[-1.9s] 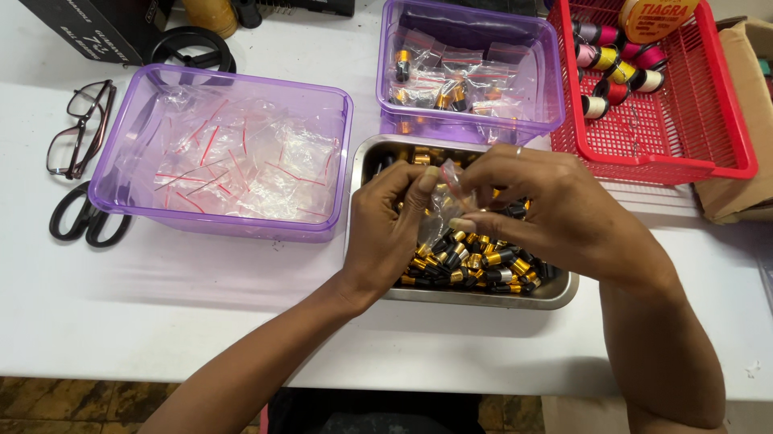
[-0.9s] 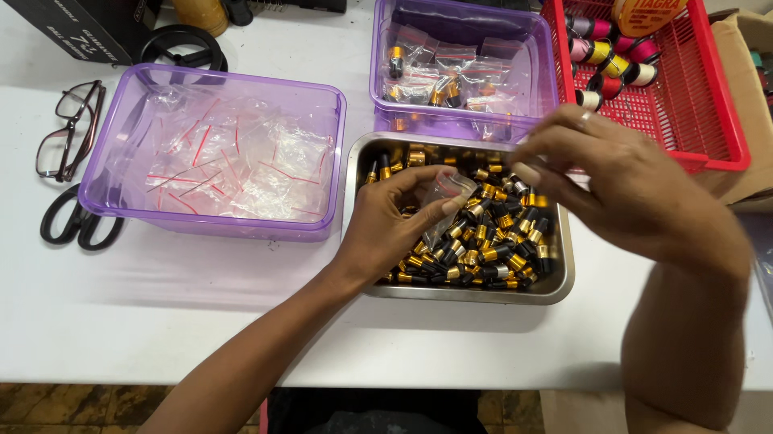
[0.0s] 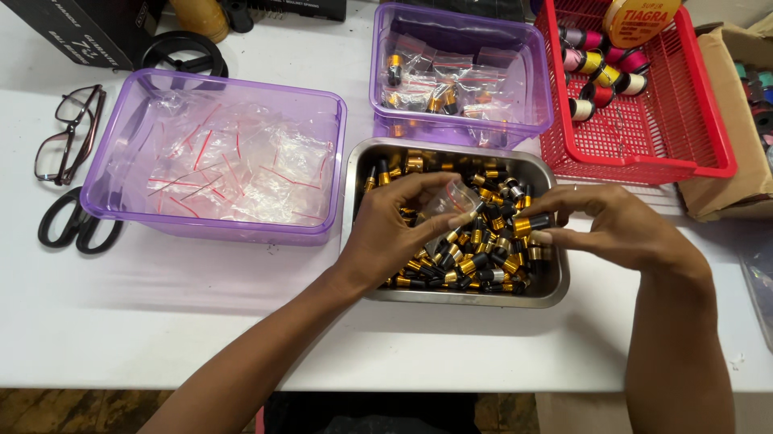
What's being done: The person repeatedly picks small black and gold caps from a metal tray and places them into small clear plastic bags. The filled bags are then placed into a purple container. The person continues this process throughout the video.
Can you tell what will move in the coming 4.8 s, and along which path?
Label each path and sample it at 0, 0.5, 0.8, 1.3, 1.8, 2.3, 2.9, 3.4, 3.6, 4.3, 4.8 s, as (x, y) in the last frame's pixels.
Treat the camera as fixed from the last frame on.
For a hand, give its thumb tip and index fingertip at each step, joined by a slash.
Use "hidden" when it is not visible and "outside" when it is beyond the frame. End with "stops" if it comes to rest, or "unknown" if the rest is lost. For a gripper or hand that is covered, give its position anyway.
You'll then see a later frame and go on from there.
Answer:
black and gold cap: (533, 223) (508, 198) (486, 212) (463, 216) (441, 220) (442, 214) (444, 207) (445, 207) (447, 213) (448, 219) (446, 220)
left hand: (465, 222)/(459, 176) (466, 239)/(471, 187) (469, 239)/(471, 191) (465, 225)/(461, 174) (471, 240)/(463, 182) (465, 219)/(462, 188) (462, 218)/(452, 182) (461, 220)/(449, 182) (464, 225)/(451, 185) (469, 235)/(451, 190) (454, 203)/(451, 191)
right hand: (540, 242)/(523, 216) (529, 216)/(511, 184) (498, 230)/(482, 202) (473, 240)/(467, 219) (490, 202)/(487, 168) (480, 200)/(485, 196) (471, 191)/(477, 192) (455, 194)/(462, 194) (448, 196)/(458, 198) (434, 192)/(446, 192) (457, 194)/(455, 185)

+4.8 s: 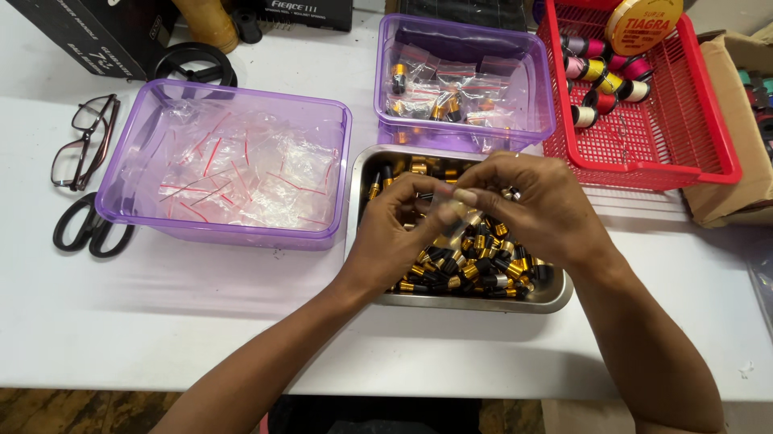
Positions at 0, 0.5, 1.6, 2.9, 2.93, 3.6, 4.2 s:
small clear zip bag: (448, 215) (447, 217) (453, 226) (450, 200) (449, 201) (441, 87) hidden
black and gold cap: (449, 224) (445, 222) (448, 231) (444, 217) (443, 218) (436, 104) hidden
left hand: (457, 208)/(454, 196) (441, 197)/(437, 206) (445, 204)/(451, 203) (437, 193)/(428, 197) (438, 194)/(430, 197) (490, 279)/(450, 283) (490, 271)/(449, 278)
right hand: (461, 199)/(458, 190) (454, 206)/(454, 202) (471, 210)/(469, 210) (471, 201)/(471, 167) (471, 203)/(471, 173) (454, 87)/(448, 74) (426, 114)/(401, 118)

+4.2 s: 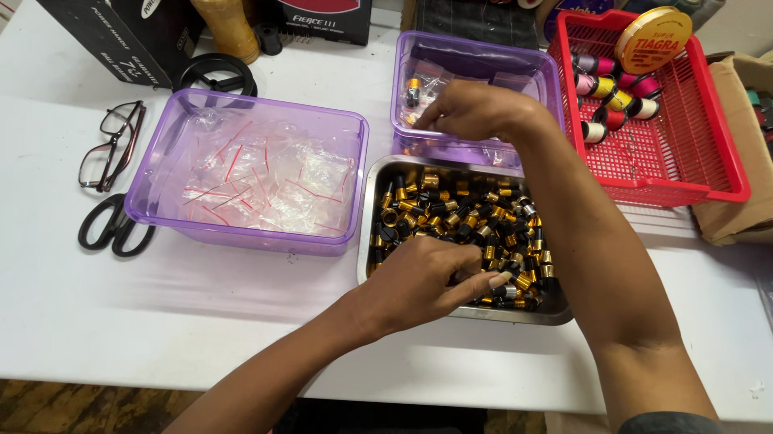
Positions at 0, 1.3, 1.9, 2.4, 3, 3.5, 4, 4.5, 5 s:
small clear zip bag: hidden hidden (429, 173) (484, 214) (467, 206) (464, 218) (458, 213) (433, 182) (427, 179)
left hand: (500, 281)/(460, 287) (280, 161)/(274, 140) (457, 181)/(445, 139) (470, 196)/(460, 191) (456, 186)/(447, 186) (459, 197)/(470, 184) (480, 232)/(475, 189) (451, 186)/(438, 150) (445, 184)/(430, 145)
right hand: (438, 127)/(414, 130) (507, 182)/(478, 152) (486, 184)/(487, 134) (516, 234)/(491, 159) (489, 206)/(482, 176) (483, 228)/(481, 212) (478, 217)/(458, 236) (477, 238)/(469, 216) (493, 205)/(493, 193)

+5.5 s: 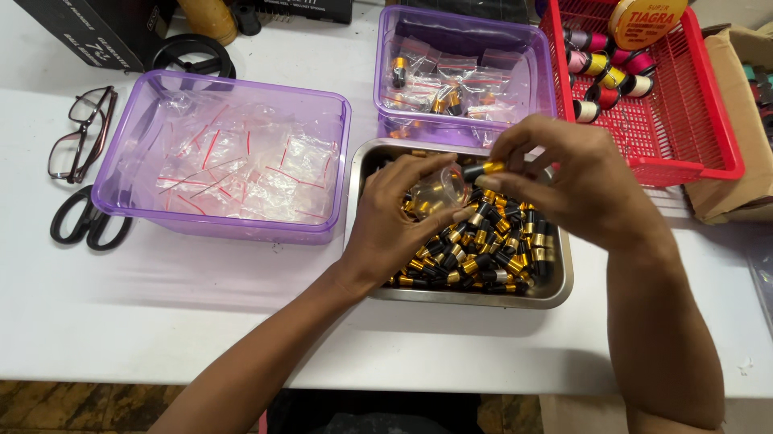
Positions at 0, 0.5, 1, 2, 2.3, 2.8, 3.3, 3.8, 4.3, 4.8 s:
black and gold cap: (483, 170) hidden hidden (443, 216) (432, 209) (442, 213) (440, 204) (451, 221) stops
left hand: (468, 214)/(455, 157) (466, 209)/(452, 164) (450, 189)/(443, 160) (453, 187)/(439, 157) (442, 179)/(430, 155) (435, 172)/(431, 171) (428, 170)/(426, 168) (436, 174)/(435, 173) (430, 172)/(430, 182) (439, 180)/(436, 178)
right hand: (487, 190)/(495, 160) (459, 207)/(452, 192) (464, 182)/(466, 162) (463, 171)/(469, 177) (448, 197)/(458, 192) (455, 184)/(460, 191) (457, 215)/(461, 212) (456, 180)/(460, 178) (451, 185)/(456, 186) (454, 178)/(454, 180)

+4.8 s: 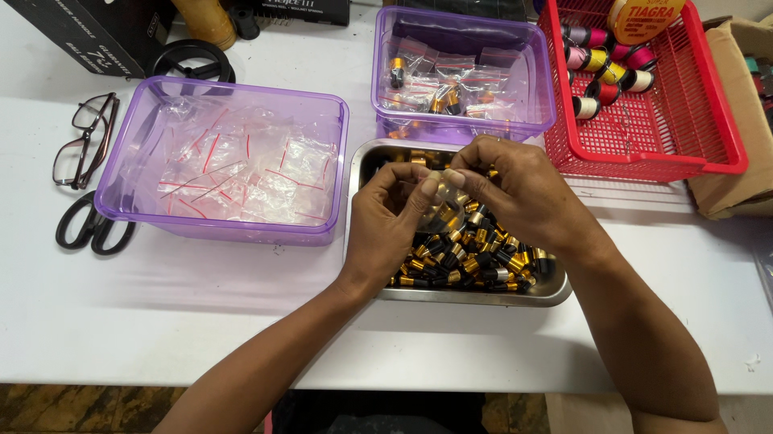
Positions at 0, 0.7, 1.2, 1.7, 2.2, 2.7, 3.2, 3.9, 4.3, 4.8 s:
small clear zip bag: (440, 203) (434, 203) (435, 199) (432, 203) (431, 202) (415, 208) (452, 194) (457, 229) (459, 209) (459, 94)
black and gold cap: (444, 218) (442, 219) (443, 216) (438, 216) (435, 214) (419, 225) (432, 232) (453, 244) (452, 172) (451, 104)
left hand: (437, 180)/(434, 177) (427, 174)/(431, 177) (427, 172)/(429, 172) (426, 172)/(430, 177) (420, 172)/(425, 181) (413, 165)/(427, 179) (429, 176)/(439, 190) (453, 202)/(442, 211) (443, 200)/(439, 194) (318, 131)/(316, 133)
right hand: (452, 177)/(453, 180) (447, 176)/(445, 179) (453, 169)/(461, 178) (448, 185)/(455, 191) (440, 179)/(441, 187) (454, 177)/(431, 143) (469, 180)/(474, 181) (482, 218)/(477, 206) (475, 204)/(470, 200) (463, 86)/(469, 96)

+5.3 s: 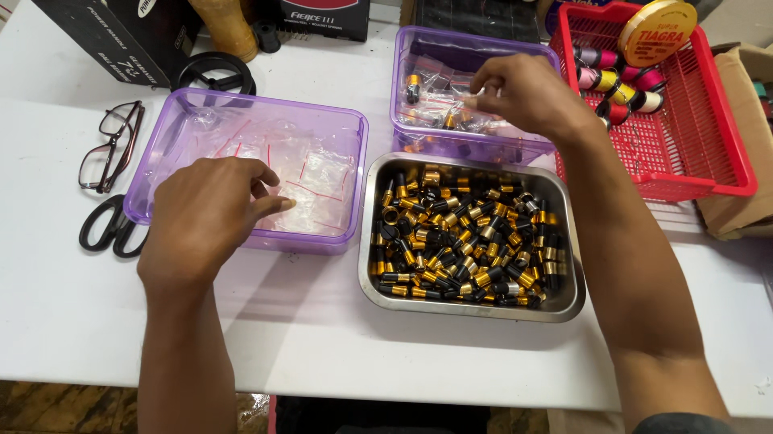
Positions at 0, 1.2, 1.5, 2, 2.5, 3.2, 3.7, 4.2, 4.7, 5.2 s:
left hand: (289, 204)/(269, 189) (186, 163)/(205, 117) (178, 151)/(194, 134) (284, 217)/(277, 180) (257, 150)/(251, 155) (315, 173)/(273, 180) (258, 143)/(253, 145) (254, 115)/(249, 137) (315, 161)/(297, 136) (298, 134)/(292, 140)
right hand: (465, 105)/(475, 96) (536, 172)/(520, 142) (537, 175)/(523, 146) (539, 189)/(519, 156) (532, 200)/(513, 159) (517, 205)/(498, 174) (519, 208)/(502, 171) (508, 217)/(491, 178) (507, 219)/(488, 177) (499, 216)/(479, 179)

